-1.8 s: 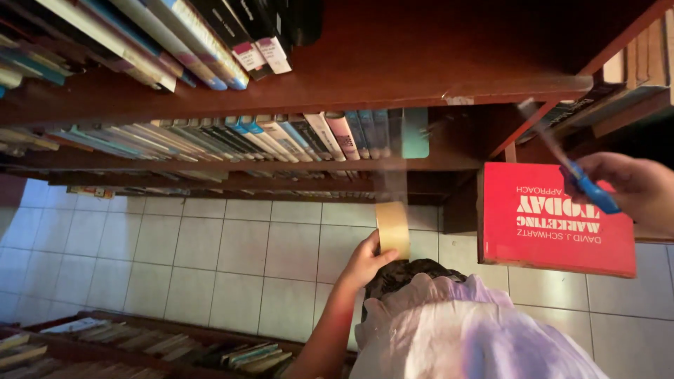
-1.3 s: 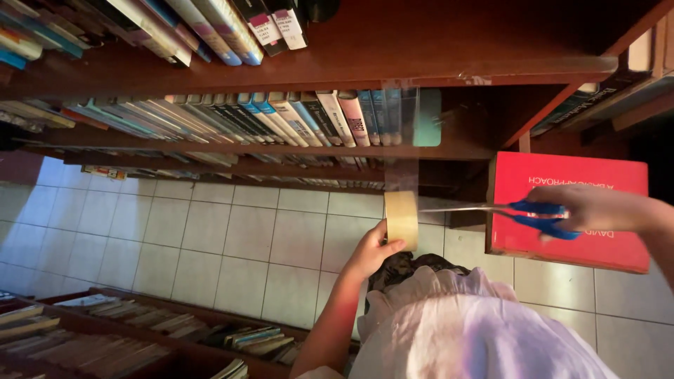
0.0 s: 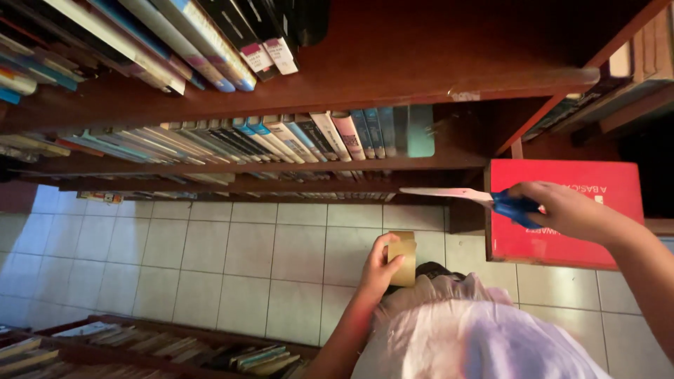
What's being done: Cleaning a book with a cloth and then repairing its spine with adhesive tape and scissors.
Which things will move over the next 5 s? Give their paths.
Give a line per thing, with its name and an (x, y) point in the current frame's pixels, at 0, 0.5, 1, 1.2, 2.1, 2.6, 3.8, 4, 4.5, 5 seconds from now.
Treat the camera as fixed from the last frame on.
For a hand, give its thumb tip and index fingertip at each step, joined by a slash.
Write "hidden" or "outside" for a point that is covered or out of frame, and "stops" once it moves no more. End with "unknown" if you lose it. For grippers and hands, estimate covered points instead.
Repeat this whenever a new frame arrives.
blue-handled scissors: (493, 201) (516, 54) (531, 44) stops
roll of clear adhesive tape: (401, 259) (418, 253) (413, 253) (419, 253) (463, 161) (468, 146) (454, 141) (454, 136) (451, 125) (451, 125)
left hand: (404, 259)/(398, 241) (419, 256)/(416, 236) (417, 253)/(412, 234) (422, 252)/(417, 232) (471, 161)/(442, 120) (477, 135)/(459, 105) (462, 139)/(446, 90) (466, 144)/(449, 91) (493, 182)/(482, 156) (567, 248)/(556, 254)
right hand: (525, 217)/(509, 199) (529, 72)/(535, 40) (480, 93)/(480, 97) (521, 72)/(496, 61) (478, 150)/(463, 129) (485, 111)/(462, 98) (487, 92)/(460, 84) (488, 92)/(476, 53) (617, 151)/(618, 126) (587, 262)/(589, 267)

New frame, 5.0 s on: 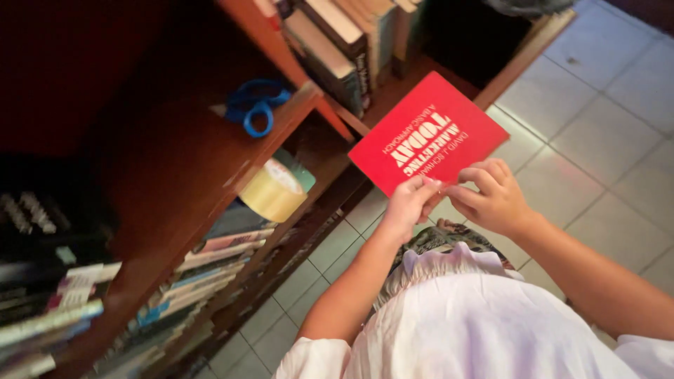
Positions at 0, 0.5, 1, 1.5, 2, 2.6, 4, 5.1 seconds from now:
blue-handled scissors: (253, 105) (253, 105) (253, 105) (253, 105) (253, 105) (253, 105) (253, 105) (230, 124)
left hand: (439, 181)/(437, 191) (453, 192)/(453, 195) (442, 173)/(421, 180) (439, 194)/(441, 188) (432, 218)/(439, 188) (429, 210)/(442, 195) (360, 229)/(359, 227) (271, 229)/(263, 226)
right hand: (449, 189)/(454, 191) (467, 196)/(457, 184) (461, 203)/(461, 199) (450, 202)/(452, 199) (446, 203)/(453, 197) (438, 196)/(447, 194) (433, 197)/(434, 204) (259, 117)/(258, 107)

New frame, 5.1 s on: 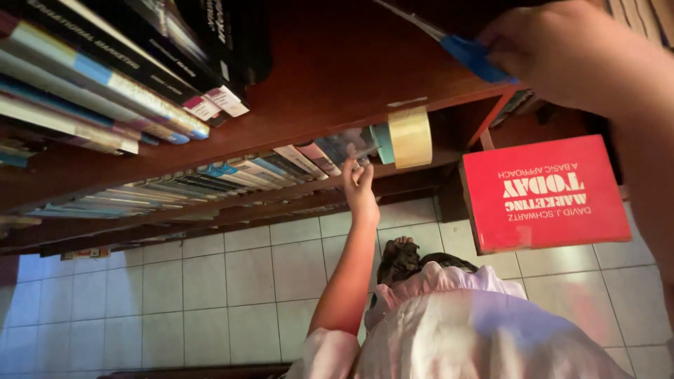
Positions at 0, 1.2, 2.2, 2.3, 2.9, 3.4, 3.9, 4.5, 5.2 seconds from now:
blue-handled scissors: (455, 45) (489, 196) (478, 145) (463, 84) (430, 45) stops
piece of clear tape: hidden (376, 219) hidden hidden (464, 223) (510, 254) (510, 265) (512, 249) (510, 249)
left hand: (367, 167)/(355, 159) (387, 234)/(361, 218) (400, 256)/(395, 252) (405, 250)/(401, 247) (466, 223)/(465, 221) (510, 243)/(512, 240) (518, 253)/(521, 226) (506, 244)/(519, 236) (507, 250)/(526, 243)
right hand: (496, 55)/(493, 46) (523, 205)/(511, 198) (515, 161)/(488, 140) (509, 112)/(494, 83) (482, 128)/(475, 115) (508, 263)/(513, 257) (516, 275)/(520, 275) (516, 258)/(518, 260) (508, 256)/(511, 258)

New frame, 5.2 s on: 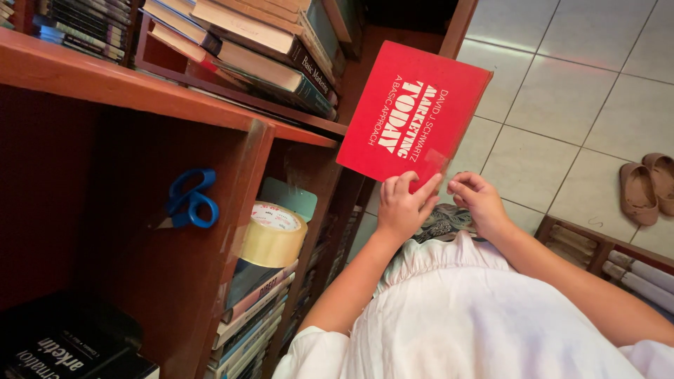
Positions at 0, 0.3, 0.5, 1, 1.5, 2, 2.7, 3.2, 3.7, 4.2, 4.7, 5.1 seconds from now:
red Marketing Today book: (414, 118) (414, 118) (414, 118) (414, 118) (414, 118) (414, 118) (410, 114) (408, 133) (425, 139) (421, 115) stops
left hand: (436, 195)/(438, 177) (437, 201)/(438, 177) (429, 196)/(438, 177) (425, 195)/(438, 177) (426, 196)/(437, 190) (432, 198)/(441, 188) (415, 186)/(406, 154) (388, 212)/(361, 192) (368, 195)/(365, 188) (366, 174)/(366, 170) (369, 164)/(366, 162) (389, 169)/(379, 168)
right hand: (449, 182)/(452, 180) (449, 182)/(452, 179) (447, 183)/(449, 181) (442, 181)/(447, 181) (444, 186)/(440, 182) (444, 185)/(439, 182) (494, 52)/(490, 61) (435, 73)/(428, 46) (417, 113)/(407, 103) (473, 105)/(474, 92) (458, 125)/(454, 101) (464, 121)/(453, 102)

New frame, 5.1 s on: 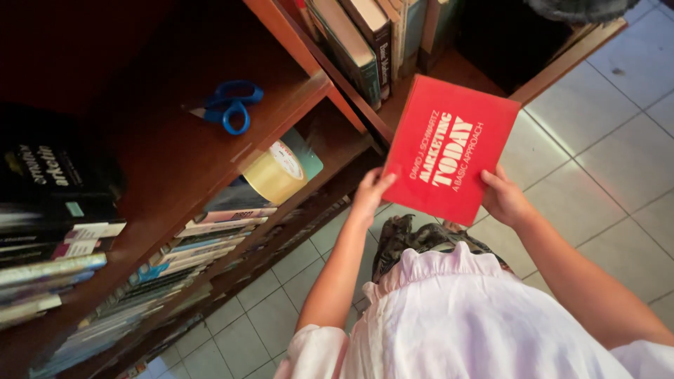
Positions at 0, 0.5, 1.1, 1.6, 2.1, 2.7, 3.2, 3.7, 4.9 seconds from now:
red Marketing Today book: (450, 149) (470, 162) (464, 174) (346, 271) (224, 351) outside outside outside outside
left hand: (398, 173)/(389, 169) (451, 219)/(422, 208) (463, 323)/(420, 296) outside outside outside outside outside outside
right hand: (480, 170)/(481, 150) (508, 148)/(482, 157) (462, 137)/(426, 140) (387, 224)/(357, 211) (252, 305)/(239, 294) outside (154, 365)/(155, 360) outside/(103, 376) outside

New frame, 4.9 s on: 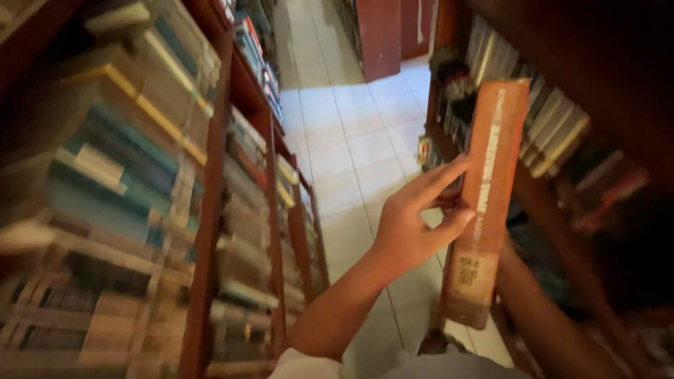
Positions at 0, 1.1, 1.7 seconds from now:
red Marketing Today book: (484, 202) (346, 18) outside
left hand: (471, 211)/(464, 159) (335, 47)/(313, 50) (352, 2)/(335, 12)
right hand: (482, 192)/(449, 200) outside outside

